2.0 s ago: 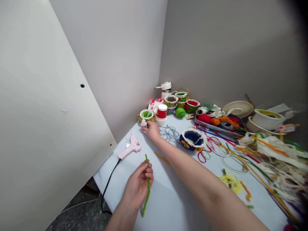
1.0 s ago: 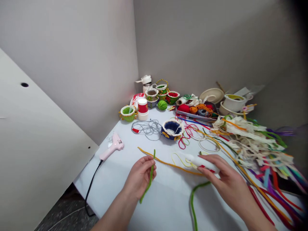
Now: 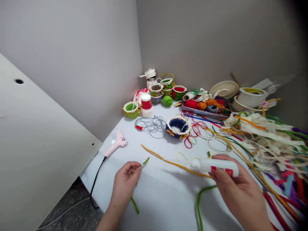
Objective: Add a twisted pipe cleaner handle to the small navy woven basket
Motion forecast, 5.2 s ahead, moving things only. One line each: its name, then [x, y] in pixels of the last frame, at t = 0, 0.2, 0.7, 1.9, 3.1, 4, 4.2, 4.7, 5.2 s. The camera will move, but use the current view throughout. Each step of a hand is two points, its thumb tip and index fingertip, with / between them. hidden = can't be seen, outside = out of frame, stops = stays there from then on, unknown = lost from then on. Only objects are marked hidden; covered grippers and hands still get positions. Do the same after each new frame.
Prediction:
short green pipe cleaner: [133, 201] [131, 176] stops
white glue bottle with red label: [217, 167] [194, 166] [182, 165] [181, 167] hidden [182, 169] stops
right hand: [213, 168]/[213, 158] [193, 166]/[193, 158] [184, 166]/[184, 159] [183, 169]/[183, 162] unknown

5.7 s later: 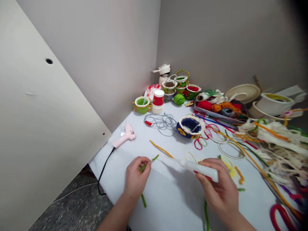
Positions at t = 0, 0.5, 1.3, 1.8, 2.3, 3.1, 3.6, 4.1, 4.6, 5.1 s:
short green pipe cleaner: [142, 169] [142, 170] [141, 169] [137, 168] [138, 191] [139, 191] [183, 184] [179, 178] [188, 193] [194, 200]
white glue bottle with red label: [201, 169] [201, 170] [203, 168] [199, 158] [170, 140] [136, 116] stops
pale yellow yarn: [230, 169] [230, 169] [230, 169] [230, 169] [230, 169] [230, 169] [241, 169] [250, 169] [258, 175] [250, 174]
left hand: [149, 163]/[150, 163] [148, 162]/[149, 163] [147, 161]/[148, 162] [144, 160]/[144, 160] [142, 158]/[141, 159] [144, 159]/[143, 160] [194, 161]/[187, 152] [186, 154]/[183, 156] [195, 164]/[194, 166] [198, 167]/[199, 174]
right hand: [199, 173]/[200, 166] [200, 172]/[201, 165] [199, 169]/[203, 163] [198, 158]/[197, 155] [170, 144]/[170, 135] [151, 126]/[148, 121] [208, 160]/[202, 159] [204, 153]/[201, 155] [217, 168]/[211, 167] [214, 174]/[209, 172]

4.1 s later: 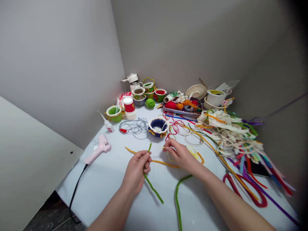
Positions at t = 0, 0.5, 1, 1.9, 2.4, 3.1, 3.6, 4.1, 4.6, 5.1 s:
short green pipe cleaner: [146, 176] [155, 188] [159, 193] [161, 195] [160, 195] [157, 204] [167, 177] [172, 181] [167, 172] [166, 171]
pale yellow yarn: [191, 152] [192, 156] [191, 156] [189, 156] [188, 155] [167, 177] [169, 181] [187, 155] [189, 158] [189, 157]
left hand: [150, 152]/[150, 155] [158, 159]/[160, 161] [160, 161]/[164, 167] [162, 163]/[162, 176] [164, 163]/[164, 172] [166, 169]/[166, 182] [167, 178]/[166, 190] [166, 183]/[166, 188] [166, 173]/[165, 183] [163, 173]/[163, 181]
right hand: [167, 147]/[165, 150] [173, 158]/[171, 158] [173, 164]/[170, 163] [168, 170]/[169, 167] [167, 173]/[168, 168] [169, 164]/[166, 166] [171, 169]/[171, 173] [175, 178]/[176, 183] [172, 168]/[174, 174] [173, 171]/[172, 173]

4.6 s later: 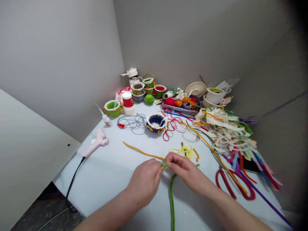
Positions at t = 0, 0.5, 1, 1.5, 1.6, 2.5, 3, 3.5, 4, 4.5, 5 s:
short green pipe cleaner: [163, 166] [162, 165] [165, 170] [169, 175] [168, 172] [158, 191] [162, 180] [163, 190] [159, 191] [161, 196] [167, 182]
left hand: [162, 167]/[160, 176] [158, 167]/[159, 174] [157, 175]/[159, 177] [162, 177]/[162, 181] [162, 174]/[162, 179] [160, 159]/[163, 165] [162, 158]/[158, 161] [163, 160]/[163, 163] [165, 162]/[165, 165] [168, 168]/[168, 171] [178, 174]/[172, 168]
right hand: [168, 162]/[169, 167] [169, 165]/[168, 167] [169, 165]/[168, 169] [171, 175]/[171, 177] [169, 171]/[170, 174] [167, 165]/[164, 154] [167, 162]/[165, 164] [167, 162]/[166, 165] [164, 163]/[165, 161] [166, 164]/[164, 163] [171, 158]/[172, 161]

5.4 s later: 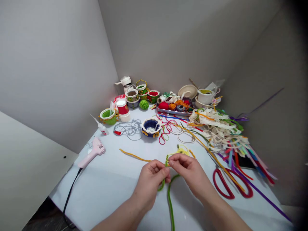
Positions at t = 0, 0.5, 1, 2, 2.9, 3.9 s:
short green pipe cleaner: [163, 183] [160, 183] [162, 192] [159, 194] [175, 185] [166, 198]
left hand: [171, 167]/[166, 172] [167, 161]/[166, 165] [167, 162]/[169, 168] [173, 169]/[170, 173] [161, 156]/[163, 159] [174, 172]/[175, 184]
right hand: [169, 161]/[168, 163] [170, 158]/[170, 162] [169, 159]/[170, 163] [169, 161]/[169, 163] [175, 158]/[179, 163] [174, 166]/[173, 168]

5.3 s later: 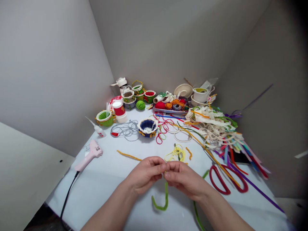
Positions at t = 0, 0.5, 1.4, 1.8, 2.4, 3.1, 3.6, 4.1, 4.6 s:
short green pipe cleaner: [167, 198] [165, 190] [172, 196] [161, 196] [143, 194] [154, 187] [161, 179] [159, 184] [151, 188]
left hand: [168, 165]/[167, 169] [171, 174]/[164, 175] [171, 171]/[170, 175] [166, 171]/[167, 177] [161, 164]/[158, 169] [162, 169]/[165, 177] [168, 173]/[164, 170] [163, 163]/[164, 169] [159, 161]/[159, 166]
right hand: [165, 176]/[164, 177] [167, 165]/[171, 169] [169, 164]/[168, 164] [165, 166]/[167, 167] [163, 160]/[164, 163] [163, 164]/[163, 167] [165, 162]/[168, 165] [164, 158]/[163, 160] [181, 173]/[182, 174]

